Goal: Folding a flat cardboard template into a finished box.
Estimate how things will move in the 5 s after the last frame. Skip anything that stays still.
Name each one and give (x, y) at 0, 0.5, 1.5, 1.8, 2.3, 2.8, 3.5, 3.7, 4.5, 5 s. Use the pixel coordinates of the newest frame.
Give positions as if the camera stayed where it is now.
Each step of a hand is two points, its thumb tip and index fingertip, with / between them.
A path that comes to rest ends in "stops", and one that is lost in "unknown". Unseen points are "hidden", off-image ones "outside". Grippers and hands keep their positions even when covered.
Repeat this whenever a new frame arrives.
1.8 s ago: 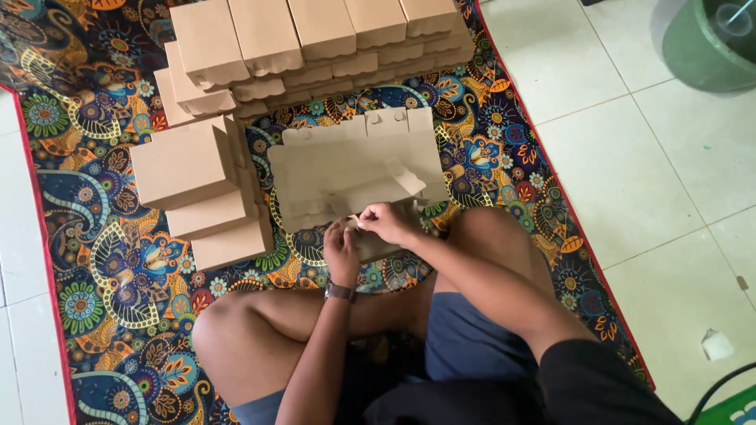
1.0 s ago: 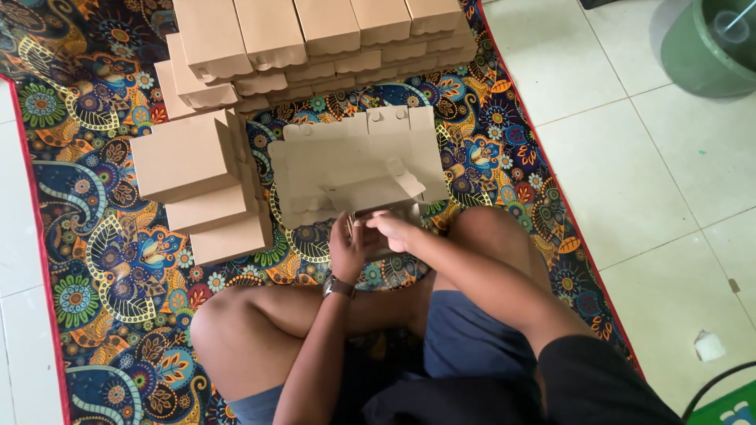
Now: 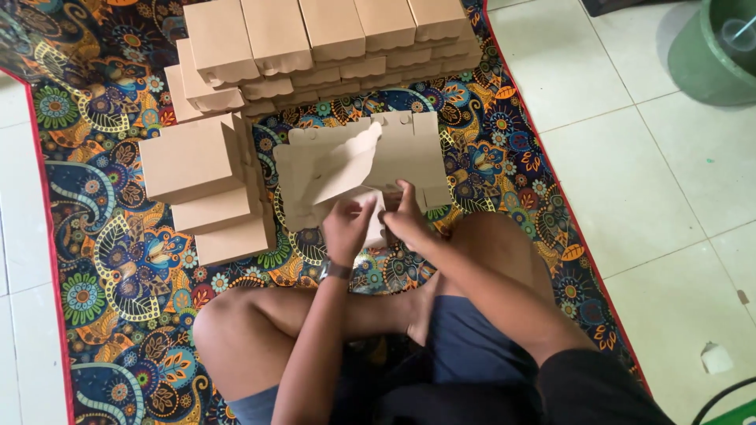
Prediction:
brown cardboard box with scalloped lid: (351, 192) (355, 200) (341, 197) (340, 198) (355, 194) (361, 200) (355, 194) (355, 202) (379, 212) (380, 213)
left hand: (376, 200)/(359, 207) (347, 186)/(344, 180) (366, 210)/(365, 202) (365, 213)/(365, 204) (367, 217)/(369, 205) (380, 238)/(384, 226) (332, 206)/(298, 197) (306, 197)/(297, 198) (363, 203)/(364, 203) (364, 200)/(363, 201)
right hand: (378, 217)/(398, 181) (379, 218)/(378, 198) (373, 207)/(379, 208) (372, 211)/(378, 208) (368, 208)/(380, 198) (370, 202)/(383, 194) (390, 203)/(392, 187) (392, 206)/(394, 190) (387, 188)/(385, 193) (379, 200)/(377, 202)

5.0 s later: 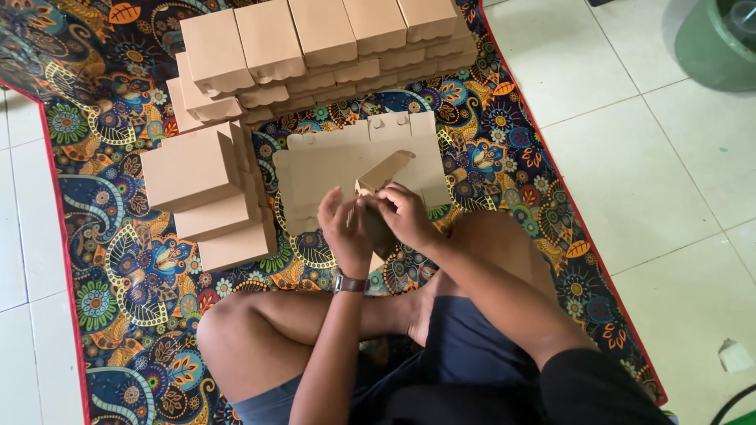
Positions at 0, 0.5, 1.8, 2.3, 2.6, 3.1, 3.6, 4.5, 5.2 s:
brown cardboard box with scalloped lid: (378, 213) (382, 213) (363, 205) (362, 198) (352, 199) (351, 197) (349, 197) (362, 212) (365, 203)
left hand: (362, 201)/(361, 202) (367, 197)/(366, 198) (317, 188)/(314, 181) (366, 197)/(356, 194) (369, 202)/(369, 202) (364, 202)/(369, 204) (376, 210)/(376, 200) (323, 192)/(321, 181) (332, 219)/(336, 204)
right hand: (376, 200)/(374, 202) (371, 199)/(376, 198) (397, 172)/(401, 164) (379, 190)/(382, 189) (373, 197)/(379, 199) (367, 202)/(370, 198) (373, 198)/(381, 177) (392, 198)/(388, 168) (414, 192)/(386, 189)

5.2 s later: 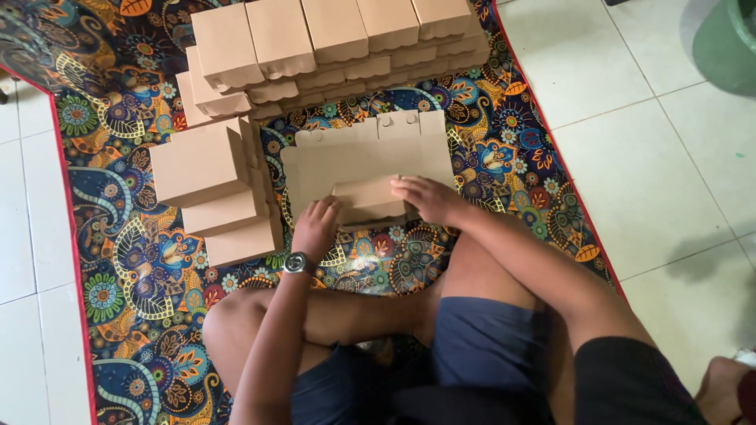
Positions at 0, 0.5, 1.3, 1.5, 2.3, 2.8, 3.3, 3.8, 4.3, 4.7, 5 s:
brown cardboard box with scalloped lid: (370, 202) (367, 204) (367, 204) (362, 208) (313, 104) (248, 2) (254, 9) stops
left hand: (336, 218)/(340, 203) (338, 226)/(345, 214) (354, 228)/(335, 207) (349, 228)/(332, 200) (314, 186)/(311, 174) (332, 190)/(322, 181) (337, 193)/(330, 182) stops
right hand: (419, 192)/(391, 188) (403, 211)/(397, 205) (409, 203)/(394, 195) (400, 201)/(389, 191) (357, 135)/(346, 110) (281, 35)/(268, 8) (286, 58)/(268, 20) (286, 35)/(272, 18) (295, 47)/(275, 16) (412, 220)/(399, 194) (412, 224)/(404, 197)

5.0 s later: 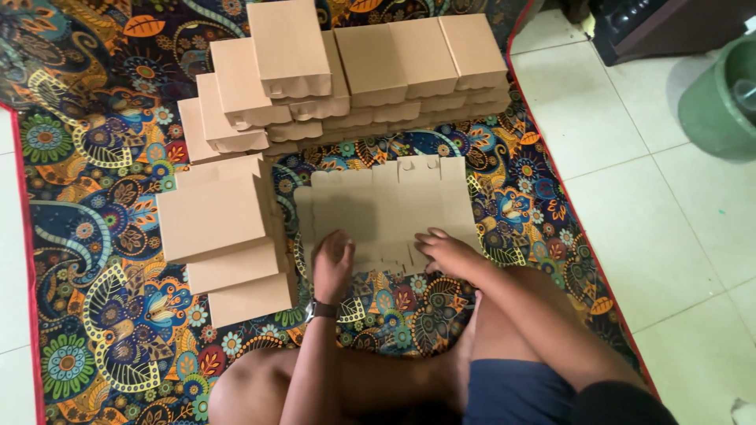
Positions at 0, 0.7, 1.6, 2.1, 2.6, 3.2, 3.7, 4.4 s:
die-cut cardboard box template: (386, 216) (391, 209) (431, 205) (377, 225) (379, 221) (376, 222) (367, 216) (368, 213)
left hand: (351, 240)/(342, 231) (340, 239)/(330, 230) (353, 240)/(349, 237) (344, 263)/(335, 241) (342, 264)/(336, 245) (346, 265)/(338, 243) (375, 277)/(375, 259) (403, 283)/(394, 251)
right hand: (424, 272)/(416, 244) (452, 205)/(456, 212) (443, 235)/(437, 228) (430, 250)/(444, 225) (434, 251)/(437, 233) (427, 252)/(432, 241) (413, 280)/(400, 254) (422, 255)/(412, 238)

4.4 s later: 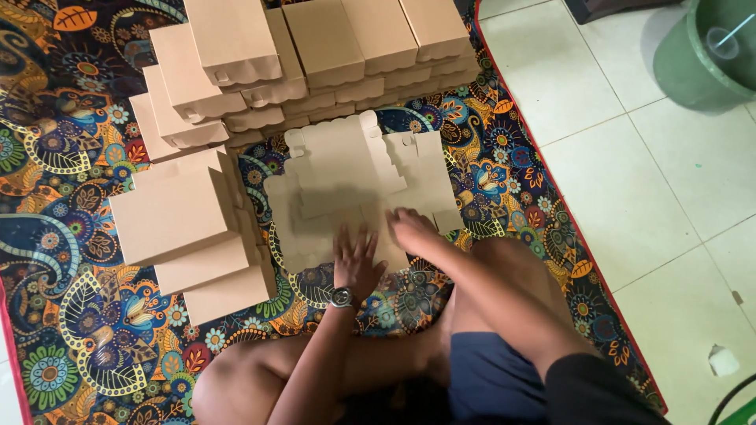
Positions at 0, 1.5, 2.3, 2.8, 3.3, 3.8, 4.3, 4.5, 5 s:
die-cut cardboard box template: (345, 197) (345, 199) (349, 199) (339, 199) (343, 199) (353, 206) (355, 215) (355, 225) (359, 240)
left hand: (386, 264)/(375, 233) (344, 244)/(337, 219) (442, 359)/(434, 336) unknown
right hand: (403, 234)/(392, 219) (367, 262)/(359, 236) (368, 261)/(360, 235) (358, 262)/(351, 237) (359, 261)/(352, 235) (379, 229)/(384, 223) (383, 245)/(382, 225) (380, 252)/(383, 238) (348, 245)/(347, 222)

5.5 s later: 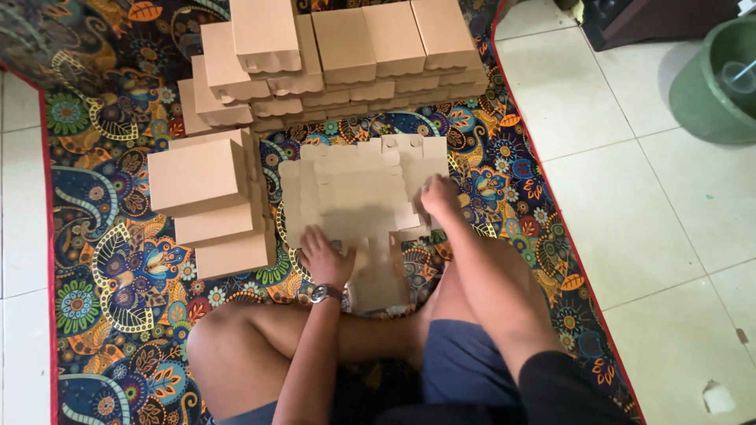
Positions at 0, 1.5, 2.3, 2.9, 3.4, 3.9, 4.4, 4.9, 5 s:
die-cut cardboard box template: (363, 230) (362, 219) (363, 243) (368, 248) (367, 250) (366, 249) (374, 247) (373, 255) (374, 256)
left hand: (354, 247)/(318, 226) (348, 258)/(343, 248) (335, 239)/(316, 225) (338, 229)/(336, 230) (335, 220)/(323, 201) (345, 209)/(327, 203) (336, 198)/(330, 188) (337, 215)/(343, 212) (342, 222)/(345, 216)
right hand: (415, 191)/(428, 185) (388, 238)/(398, 223) (404, 223)/(396, 207) (389, 219)/(380, 210) (384, 223)/(374, 202) (377, 211)/(379, 174) (397, 188)/(396, 174) (399, 212)/(396, 211) (393, 218)/(394, 218)

